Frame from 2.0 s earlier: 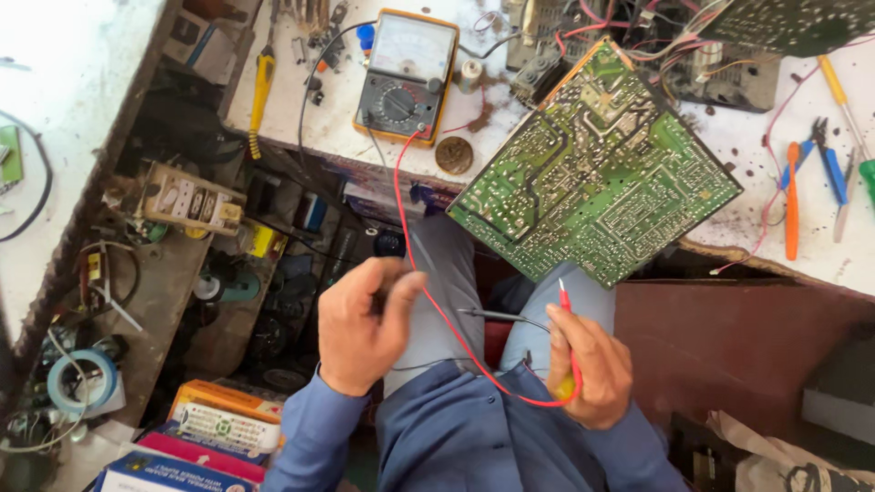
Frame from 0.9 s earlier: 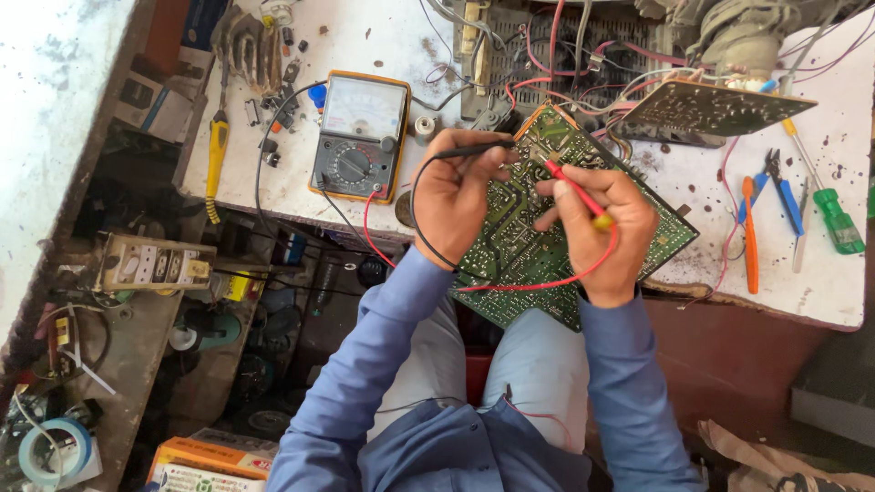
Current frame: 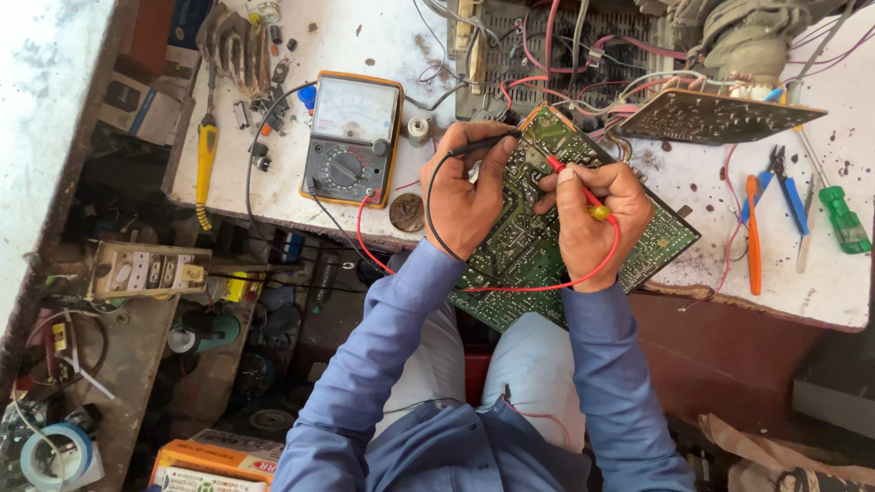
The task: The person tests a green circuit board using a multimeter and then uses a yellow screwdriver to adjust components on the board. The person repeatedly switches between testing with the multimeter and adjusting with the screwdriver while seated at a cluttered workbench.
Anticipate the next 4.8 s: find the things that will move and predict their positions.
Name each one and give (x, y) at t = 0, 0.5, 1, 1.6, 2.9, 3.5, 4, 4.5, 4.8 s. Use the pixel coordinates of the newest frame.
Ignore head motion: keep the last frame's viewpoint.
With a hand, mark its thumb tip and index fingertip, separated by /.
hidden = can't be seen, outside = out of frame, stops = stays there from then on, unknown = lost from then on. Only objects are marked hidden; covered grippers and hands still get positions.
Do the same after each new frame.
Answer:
red multimeter probe: (577, 183) (564, 183) (569, 193) (564, 190) (561, 185) (561, 189) (552, 178) (550, 178) (562, 186)
black multimeter probe: (481, 144) (477, 142) (475, 142) (475, 142) (475, 141) (474, 143) (469, 147) stops
yellow screwdriver: (599, 212) (581, 214) (575, 226) (571, 221) (570, 217) (574, 225) (560, 211) (557, 210) (579, 220)
right hand: (568, 171)/(572, 179) (556, 171)/(558, 174) (561, 180)/(566, 184) (553, 176)/(560, 178) (551, 174)/(557, 179) (554, 178)/(559, 179) (542, 167)/(547, 165) (540, 167)/(546, 165) (556, 173)/(563, 172)

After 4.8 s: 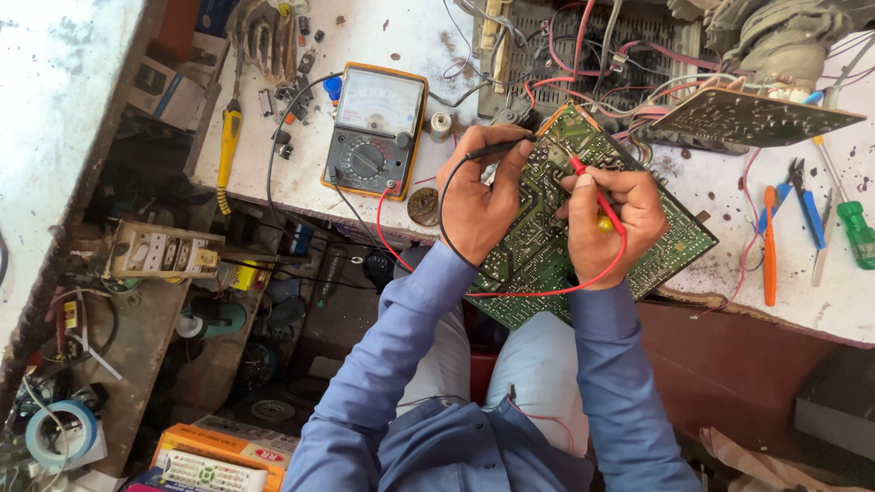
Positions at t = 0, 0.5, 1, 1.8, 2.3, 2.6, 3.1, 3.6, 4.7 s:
yellow screwdriver: (606, 223) (607, 233) (601, 239) (600, 237) (586, 230) (581, 220) (587, 223) stops
right hand: (585, 175)/(592, 175) (590, 184)/(599, 184) (584, 190)/(590, 191) (582, 189)/(588, 189) (572, 183)/(581, 182) (566, 176)/(573, 168) (575, 179)/(583, 174) (583, 186)/(589, 184) (580, 185)/(586, 183)

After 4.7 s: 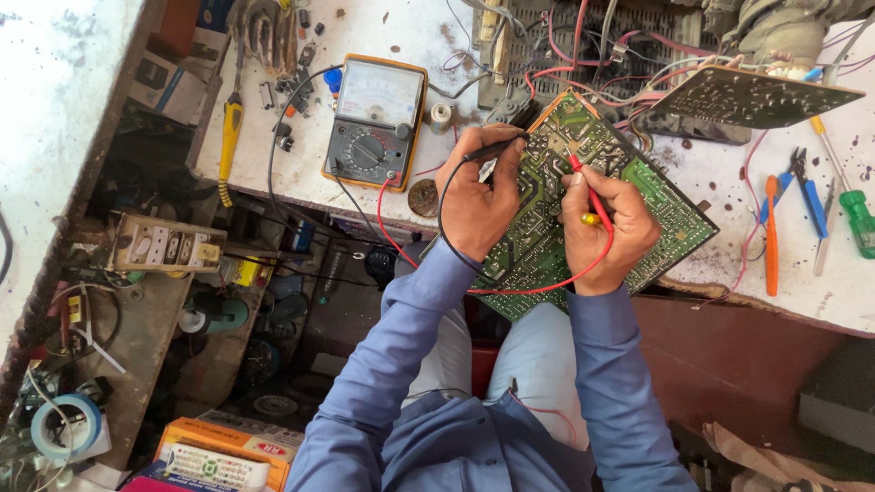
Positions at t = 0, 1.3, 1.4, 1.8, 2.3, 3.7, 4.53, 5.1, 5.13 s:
black multimeter probe: (492, 149) (500, 161) (500, 161) (502, 161) (502, 159) (503, 161) (500, 164) (499, 195) (499, 195)
left hand: (517, 146)/(511, 135) (519, 158)/(514, 144) (519, 157)/(514, 144) (519, 157)/(515, 143) (519, 156)/(515, 144) (522, 159)/(519, 148) (524, 161)/(518, 149) (519, 187)/(514, 175) (518, 187)/(514, 175)
right hand: (579, 175)/(585, 173) (560, 169)/(567, 164) (560, 168)/(568, 163) (558, 169)/(567, 165) (560, 167)/(568, 164) (564, 173)/(574, 170) (580, 182)/(587, 180) stops

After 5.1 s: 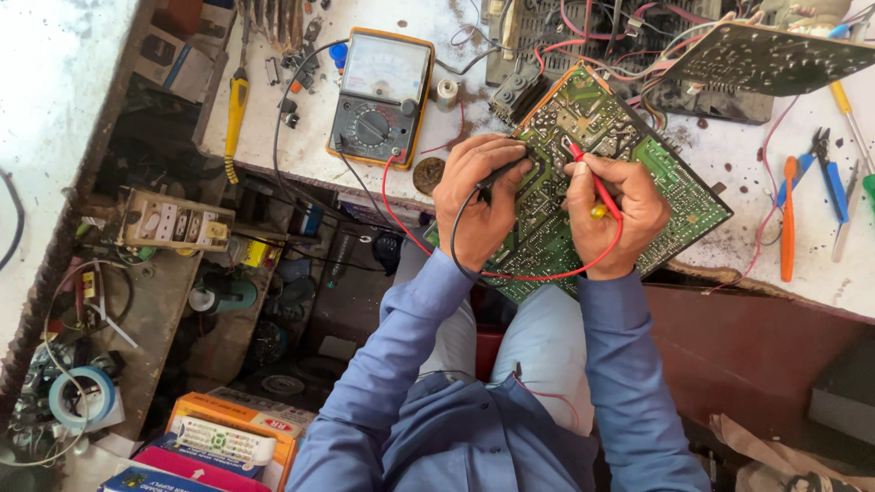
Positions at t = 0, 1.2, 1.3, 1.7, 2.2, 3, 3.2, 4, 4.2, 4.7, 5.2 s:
red multimeter probe: (592, 176) (585, 169) (584, 169) (591, 160) (589, 158) (590, 157) (589, 158) (578, 170) (578, 168) stops
yellow screwdriver: (599, 210) (592, 203) (592, 201) (594, 196) (592, 191) (594, 188) (594, 189) (585, 201) stops
right hand: (582, 163)/(589, 161) (575, 158)/(582, 151) (574, 156)/(580, 149) (581, 149)/(589, 142) (578, 145)/(585, 142) (578, 146)/(585, 141) (579, 144)/(587, 139) (567, 155)/(575, 151) stops

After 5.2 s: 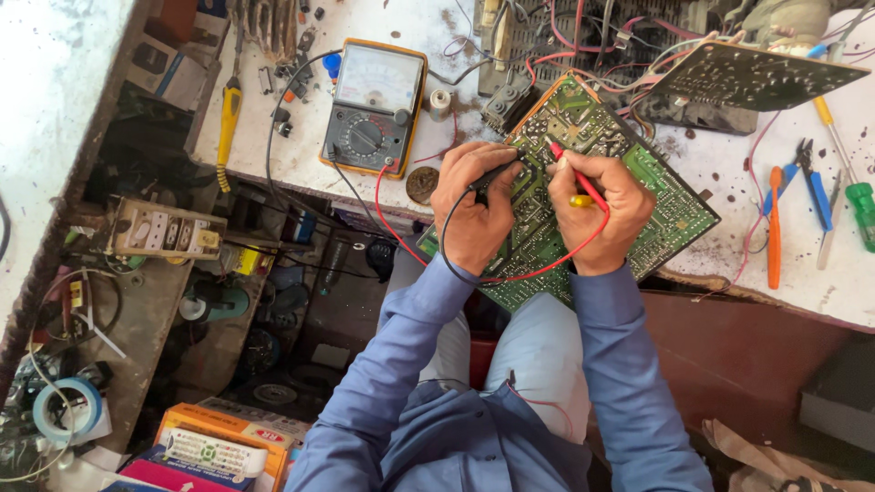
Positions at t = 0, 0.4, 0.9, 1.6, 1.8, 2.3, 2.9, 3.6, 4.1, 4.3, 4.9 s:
red multimeter probe: (574, 171) (586, 168) (584, 165) (582, 164) (583, 164) (584, 165) (583, 168) (581, 200) (582, 188) (578, 184) (576, 181)
yellow screwdriver: (580, 201) (590, 201) (587, 198) (586, 197) (585, 195) (585, 196) (588, 198) (583, 230) (587, 221) (583, 217) (577, 213)
right hand: (563, 161)/(570, 158) (575, 155)/(582, 153) (573, 154)/(579, 149) (572, 153)/(579, 148) (572, 153)/(577, 149) (573, 153)/(578, 149) (572, 154)/(578, 153) (569, 187)/(577, 182) (572, 175)/(579, 172) (567, 176)/(575, 171) (565, 168)/(572, 165)

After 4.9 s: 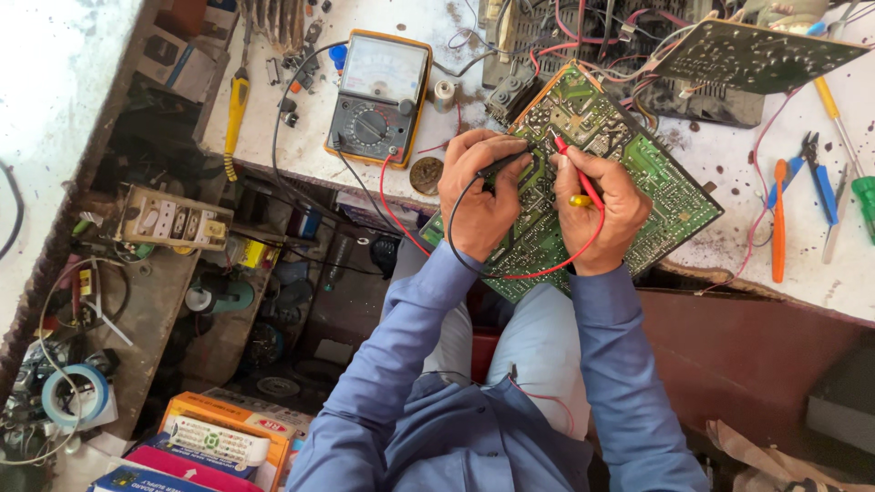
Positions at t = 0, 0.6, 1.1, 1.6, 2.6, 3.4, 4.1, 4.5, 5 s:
red multimeter probe: (577, 168) (582, 180) (554, 240) (480, 318) (329, 290) hidden hidden hidden hidden
black multimeter probe: (503, 163) (506, 163) (499, 198) (427, 299) (286, 267) hidden hidden hidden hidden
yellow screwdriver: (578, 201) (584, 216) (557, 278) (494, 341) (483, 338) (558, 297) (573, 163) (566, 164) (565, 165)
left hand: (521, 159)/(519, 143) (524, 160)/(522, 144) (521, 189)/(522, 173) (419, 299)/(440, 284) (316, 289)/(308, 274) (491, 284)/(486, 283) (499, 174)/(469, 129) (505, 169)/(479, 130) (511, 177)/(479, 126)
right hand: (567, 155)/(573, 153) (573, 169)/(583, 162) (543, 230)/(557, 224) (448, 311)/(459, 293) (475, 346)/(471, 332) (529, 288)/(527, 287) (549, 141)/(558, 137) (538, 142)/(552, 144) (540, 141)/(551, 141)

